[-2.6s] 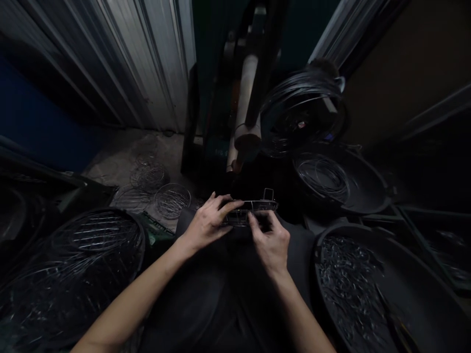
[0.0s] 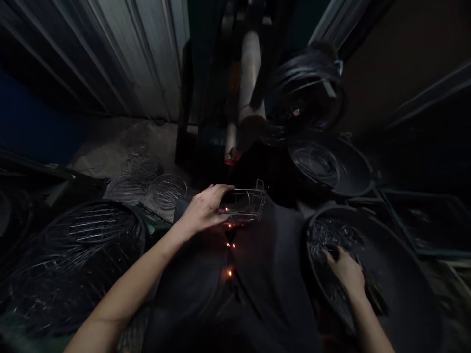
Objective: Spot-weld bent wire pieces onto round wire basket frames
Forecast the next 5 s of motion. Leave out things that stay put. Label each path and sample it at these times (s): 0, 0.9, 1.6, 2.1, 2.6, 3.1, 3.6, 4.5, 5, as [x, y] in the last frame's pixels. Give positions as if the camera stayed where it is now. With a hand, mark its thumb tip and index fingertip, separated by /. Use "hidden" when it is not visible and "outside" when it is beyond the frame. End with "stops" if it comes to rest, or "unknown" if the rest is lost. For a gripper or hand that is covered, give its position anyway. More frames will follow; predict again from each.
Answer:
round wire basket frame: [238, 204] [239, 219] [245, 212] [248, 208] [243, 200] [236, 187] [234, 175] [239, 168] [243, 197]
small bent wire piece: hidden hidden hidden [281, 251] [250, 195] [240, 183] [238, 171] [241, 169] hidden
left hand: [228, 211]/[235, 188] [221, 231]/[218, 201] [224, 220]/[234, 196] [230, 214]/[241, 192] [225, 209]/[240, 190] [218, 197]/[230, 178] [219, 186]/[227, 166] [219, 182]/[223, 161] unknown
right hand: [321, 248]/[325, 248] [321, 263]/[324, 261] [349, 255]/[348, 261] [282, 249]/[278, 245] [251, 200]/[249, 204] [241, 190]/[240, 192] [238, 178]/[237, 180] [246, 180]/[247, 174] [360, 268]/[358, 260]

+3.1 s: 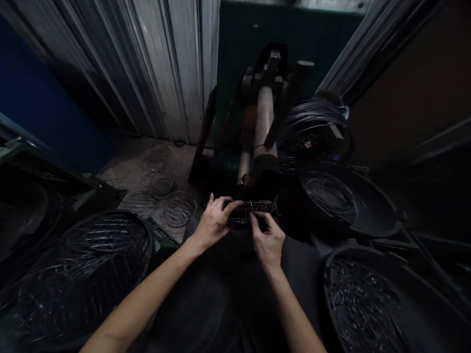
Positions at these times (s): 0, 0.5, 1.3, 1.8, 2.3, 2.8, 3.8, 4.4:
round wire basket frame: [247, 212] [247, 199] [251, 193] [254, 223] [256, 252] [254, 253] [253, 233] [245, 217]
small bent wire piece: [252, 208] [250, 196] [253, 195] hidden hidden hidden hidden hidden
small bent wire piece: hidden hidden hidden hidden hidden hidden [267, 239] [250, 212]
left hand: [229, 220]/[242, 202] [230, 209]/[240, 190] [231, 204]/[237, 185] unknown
right hand: [252, 215]/[251, 217] [250, 204]/[249, 205] [258, 206]/[259, 200] [394, 330]/[390, 319] outside/[446, 341] [370, 322]/[365, 314] [270, 243]/[270, 247] [249, 217]/[248, 220]

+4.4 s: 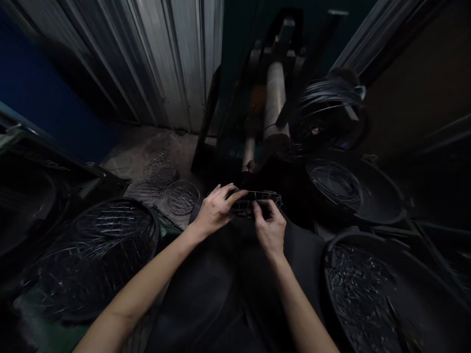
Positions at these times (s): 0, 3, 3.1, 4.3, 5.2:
round wire basket frame: [251, 203] hidden [267, 235] [257, 212] [251, 185]
small bent wire piece: hidden hidden hidden [262, 207] [254, 181]
right hand: [255, 202]/[254, 206] [330, 308]/[322, 297] [328, 320]/[311, 306] [262, 214]/[262, 215] [254, 189]/[256, 189]

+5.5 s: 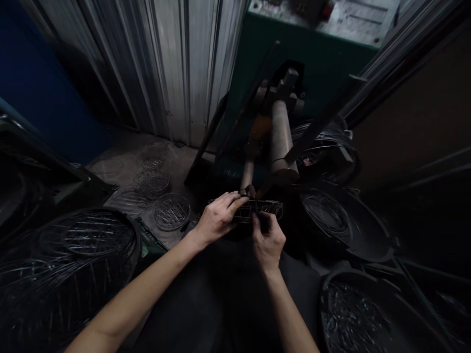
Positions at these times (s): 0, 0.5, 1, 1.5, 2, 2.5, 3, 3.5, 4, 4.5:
round wire basket frame: [251, 211] [249, 209] [254, 227] [251, 259] [255, 260] [251, 264] [258, 246] [249, 229] [251, 216] [252, 207]
small bent wire piece: hidden hidden hidden hidden hidden hidden [266, 242] [256, 223] [256, 212] [256, 202]
left hand: [234, 217]/[247, 199] [233, 212]/[247, 197] [234, 231]/[248, 209] [224, 263]/[233, 229] [227, 260]/[244, 238] [227, 264]/[245, 240] [239, 247]/[257, 230] [231, 231]/[250, 219] [229, 219]/[249, 206] [234, 210]/[250, 198]
right hand: [255, 216]/[256, 217] [254, 214]/[255, 214] [304, 258]/[309, 249] outside/[324, 346] outside outside [264, 246]/[264, 253] [257, 228]/[255, 232] [255, 217]/[255, 222] [257, 209]/[255, 214]

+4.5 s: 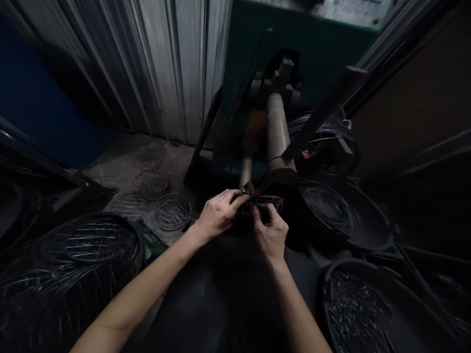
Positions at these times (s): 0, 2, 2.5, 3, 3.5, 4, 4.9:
round wire basket frame: [251, 206] [249, 261] [254, 258] [258, 254] [254, 235] [249, 219] [252, 207]
small bent wire piece: hidden hidden hidden [287, 293] [264, 235] [254, 219] [254, 207]
left hand: [233, 210]/[248, 197] [222, 276]/[218, 237] [227, 261]/[236, 233] [242, 258]/[260, 237] [238, 241]/[254, 222] [236, 227]/[246, 207] [240, 213]/[246, 195]
right hand: [256, 208]/[255, 212] [346, 352]/outside [324, 339]/[322, 333] [292, 285]/[290, 279] [262, 241]/[262, 245] [254, 226]/[253, 226] [253, 214]/[252, 214]

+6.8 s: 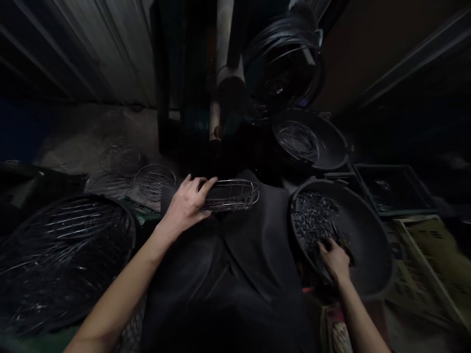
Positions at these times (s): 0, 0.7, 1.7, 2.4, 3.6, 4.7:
round wire basket frame: [227, 195] [231, 190] [221, 154] [222, 147] [227, 205] [234, 192]
small bent wire piece: hidden [238, 184] [225, 149] [224, 145] hidden hidden
left hand: [210, 207]/[219, 179] [218, 197]/[230, 174] [212, 162]/[211, 144] [207, 158]/[209, 143] [211, 218]/[206, 194] [226, 199]/[232, 176]
right hand: [321, 242]/[326, 240] [238, 188]/[239, 192] [224, 156]/[226, 158] [226, 153]/[226, 150] [310, 231]/[311, 236] [246, 191]/[247, 196]

